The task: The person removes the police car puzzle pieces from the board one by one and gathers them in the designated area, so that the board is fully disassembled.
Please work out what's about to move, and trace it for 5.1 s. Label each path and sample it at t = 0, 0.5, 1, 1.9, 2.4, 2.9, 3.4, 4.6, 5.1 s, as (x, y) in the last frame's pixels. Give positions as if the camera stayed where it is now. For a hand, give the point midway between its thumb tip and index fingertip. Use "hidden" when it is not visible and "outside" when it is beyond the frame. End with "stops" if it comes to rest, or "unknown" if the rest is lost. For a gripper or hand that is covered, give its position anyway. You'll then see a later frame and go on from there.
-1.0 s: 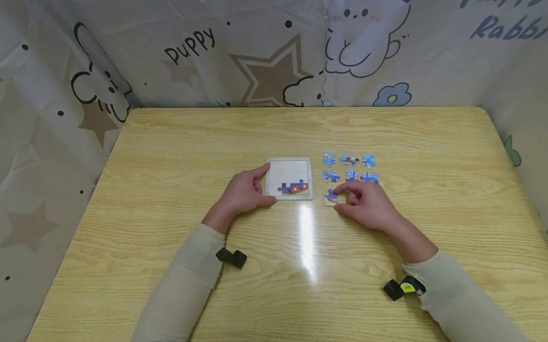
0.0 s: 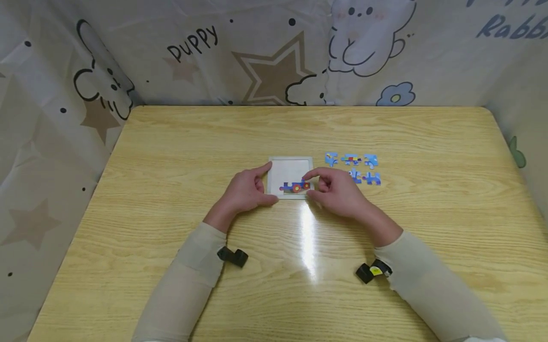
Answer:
long blue edge puzzle piece with orange light: (291, 188) (291, 188) (291, 188) (291, 187) (292, 187) (291, 187) (294, 189) (345, 195) (354, 198)
right hand: (304, 186) (295, 185) (295, 187) (296, 186) (295, 186) (293, 189) (295, 189) (346, 194) (353, 197)

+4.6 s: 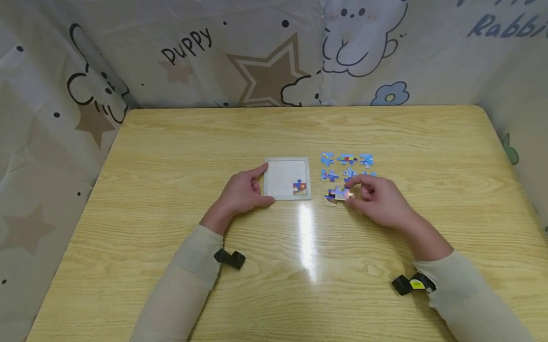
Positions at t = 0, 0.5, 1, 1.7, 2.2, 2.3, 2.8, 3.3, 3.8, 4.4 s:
long blue edge puzzle piece with orange light: (342, 195) (351, 198) (353, 197) stops
right hand: (343, 194) (350, 197) (351, 197) (322, 189) (299, 188) stops

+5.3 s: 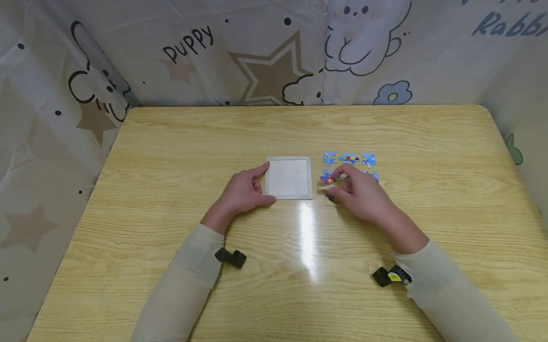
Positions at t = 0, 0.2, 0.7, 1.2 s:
blue corner puzzle piece with orange light: (326, 182) (340, 184) (365, 190) hidden
right hand: (329, 184) (342, 185) (365, 190) unknown

